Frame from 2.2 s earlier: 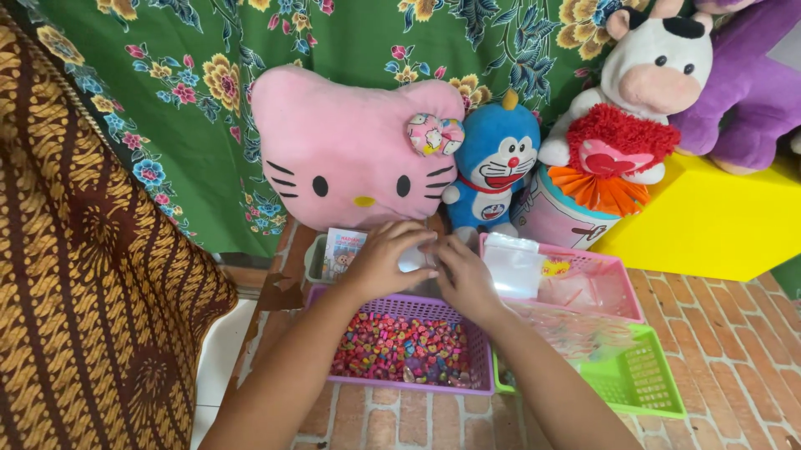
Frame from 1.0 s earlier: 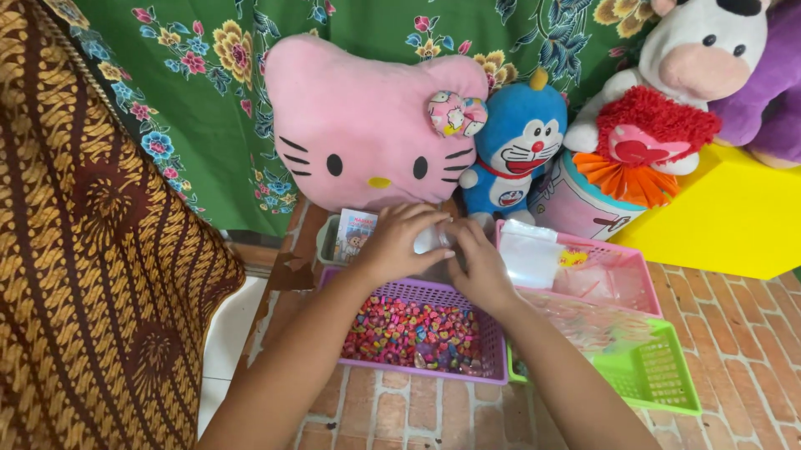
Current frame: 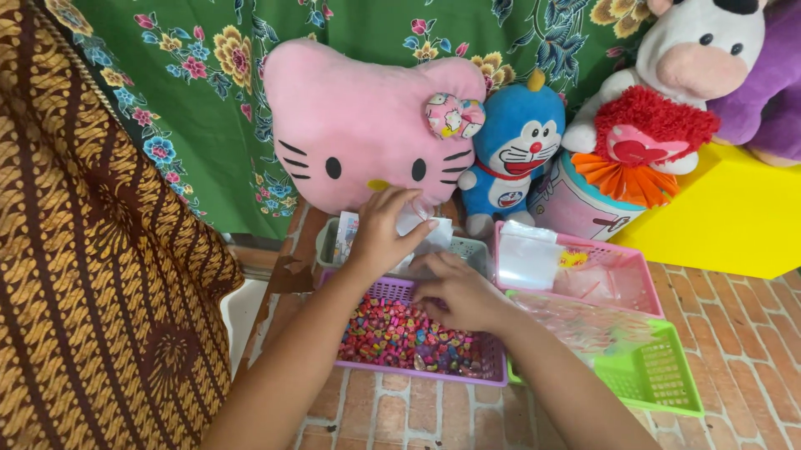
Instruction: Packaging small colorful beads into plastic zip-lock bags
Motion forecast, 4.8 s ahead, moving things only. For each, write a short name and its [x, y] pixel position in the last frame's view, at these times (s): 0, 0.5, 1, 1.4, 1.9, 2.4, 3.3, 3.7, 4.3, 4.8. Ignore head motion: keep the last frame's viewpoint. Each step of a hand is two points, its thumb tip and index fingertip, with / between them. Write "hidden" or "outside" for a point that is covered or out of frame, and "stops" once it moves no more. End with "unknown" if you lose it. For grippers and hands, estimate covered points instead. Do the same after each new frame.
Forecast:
small clear zip-lock bag: [413, 216] [433, 244] [434, 243] [435, 243] [419, 221] [411, 212] [415, 215] [429, 235] [421, 228] [409, 215]
left hand: [433, 224]/[422, 192] [447, 264]/[452, 225] [445, 262]/[453, 222] [448, 263]/[453, 223] [431, 234]/[428, 197] [432, 214]/[422, 191] [435, 220]/[426, 196] [441, 251]/[445, 215] [433, 234]/[434, 204] [428, 221]/[419, 194]
right hand: [423, 309]/[416, 301] [458, 243]/[455, 235] [458, 243]/[453, 238] [460, 242]/[450, 236] [432, 277]/[435, 271] [428, 300]/[427, 291] [424, 297]/[421, 291] [449, 251]/[449, 245] [442, 272]/[445, 266] [421, 337]/[419, 330]

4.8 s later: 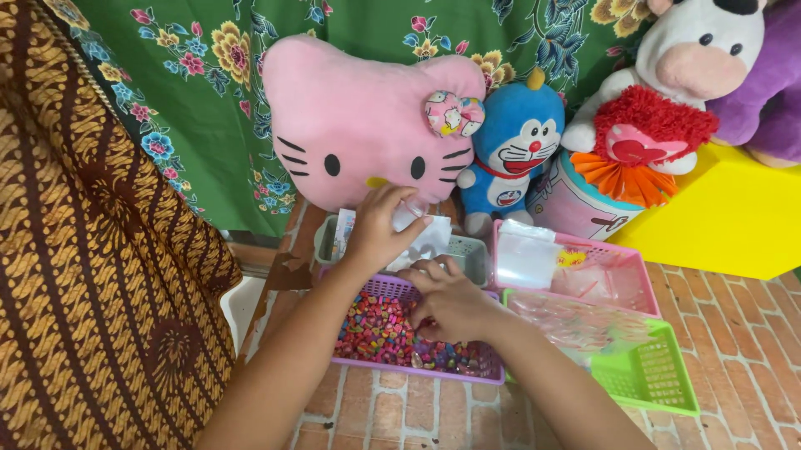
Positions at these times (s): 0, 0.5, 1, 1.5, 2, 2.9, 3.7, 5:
small clear zip-lock bag: [408, 212] [420, 225] [427, 233] [403, 209] [405, 208] [429, 237] [454, 229] [457, 231]
left hand: [427, 219]/[418, 191] [431, 233]/[431, 201] [439, 251]/[444, 218] [425, 213]/[410, 188] [426, 216]/[413, 190] [445, 257]/[450, 227] [435, 249]/[445, 235] [434, 246]/[439, 231]
right hand: [420, 335]/[418, 327] [449, 244]/[449, 238] [464, 236]/[453, 227] [416, 332]/[424, 324] [416, 330]/[417, 332] [455, 237]/[458, 229] [464, 235]/[480, 203] [444, 245]/[443, 241]

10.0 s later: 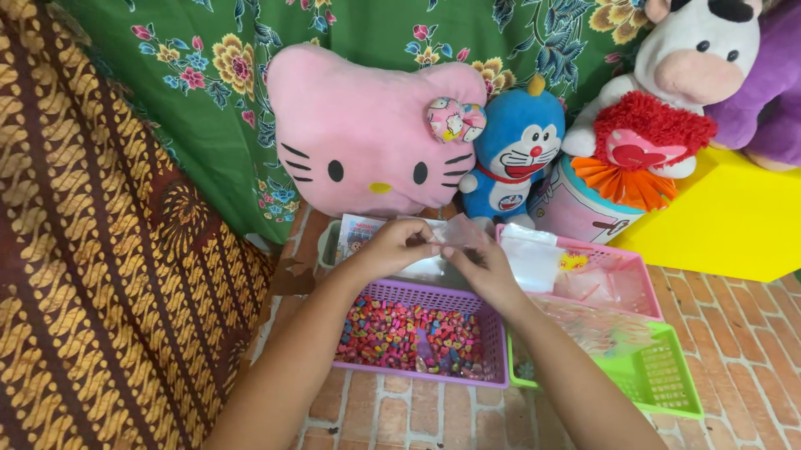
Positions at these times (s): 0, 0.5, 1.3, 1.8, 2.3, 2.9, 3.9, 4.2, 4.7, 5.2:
small clear zip-lock bag: [458, 235] [456, 240] [454, 238] [457, 235] [457, 235] [451, 236] [438, 235] [430, 239] [430, 241] [423, 234]
left hand: [440, 251]/[438, 244] [437, 244]/[439, 238] [430, 239]/[431, 243] [434, 248]/[437, 224] [437, 248]/[437, 228] [436, 255]/[437, 225] [437, 246]/[444, 215] [440, 255]/[446, 216] [441, 265]/[446, 221] [439, 249]/[434, 216]
right hand: [442, 253]/[439, 253] [436, 256]/[442, 244] [442, 246]/[441, 244] [449, 237]/[449, 243] [456, 234]/[454, 242] [445, 241]/[447, 244] [454, 236]/[450, 235] [455, 239]/[439, 222] [450, 246]/[433, 228] [461, 242]/[435, 227]

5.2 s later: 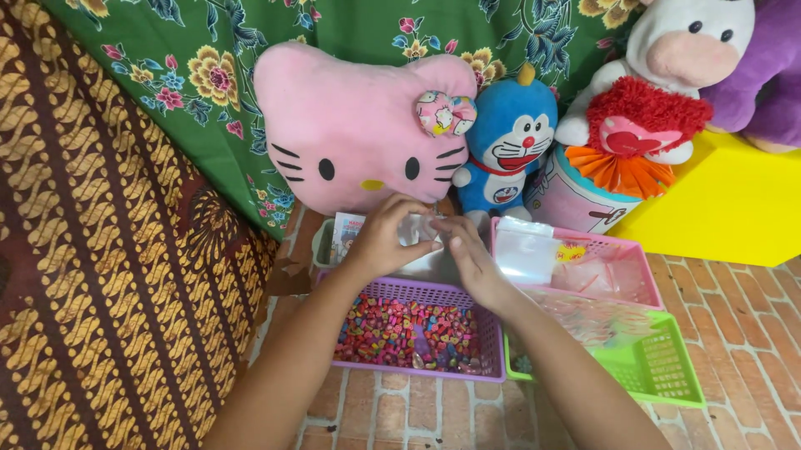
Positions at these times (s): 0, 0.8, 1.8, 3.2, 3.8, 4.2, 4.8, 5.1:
small clear zip-lock bag: [419, 231] [401, 208] [422, 231] [437, 221] [435, 225] [437, 235] [445, 222] [444, 223]
left hand: [436, 246]/[429, 213] [419, 214]/[399, 196] [435, 245]/[425, 221] [433, 242]/[426, 235] [437, 250]/[437, 233] [436, 253]/[441, 230] [437, 252]/[438, 231] [432, 250]/[433, 223]
right hand: [457, 239]/[431, 223] [433, 316]/[425, 315] [450, 240]/[451, 237] [447, 241]/[467, 197] [439, 256]/[443, 216] [438, 258]/[440, 217] [442, 249]/[452, 231] [441, 248]/[452, 225]

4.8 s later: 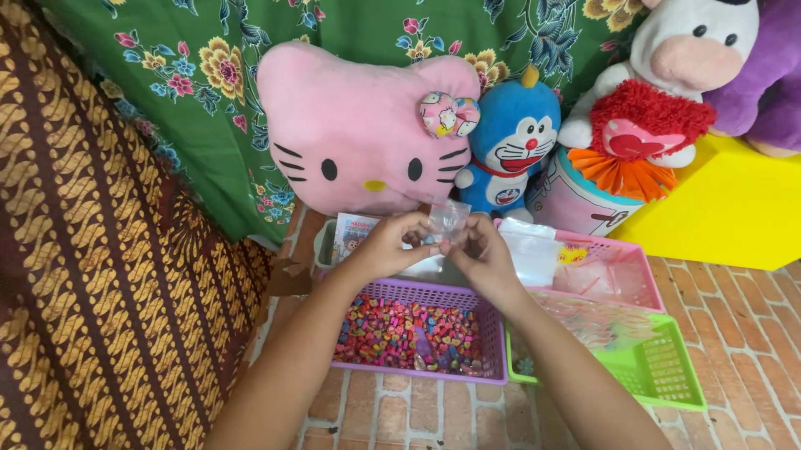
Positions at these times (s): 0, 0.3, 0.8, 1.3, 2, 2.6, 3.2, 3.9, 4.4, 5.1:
left hand: [438, 252]/[439, 231] [433, 250]/[434, 223] [425, 246]/[432, 216] [433, 253]/[436, 228] [436, 250]/[439, 232] [433, 252]/[440, 234] [438, 248]/[439, 233] [435, 231]/[435, 229] [434, 234]/[433, 231] [426, 231]/[426, 234]

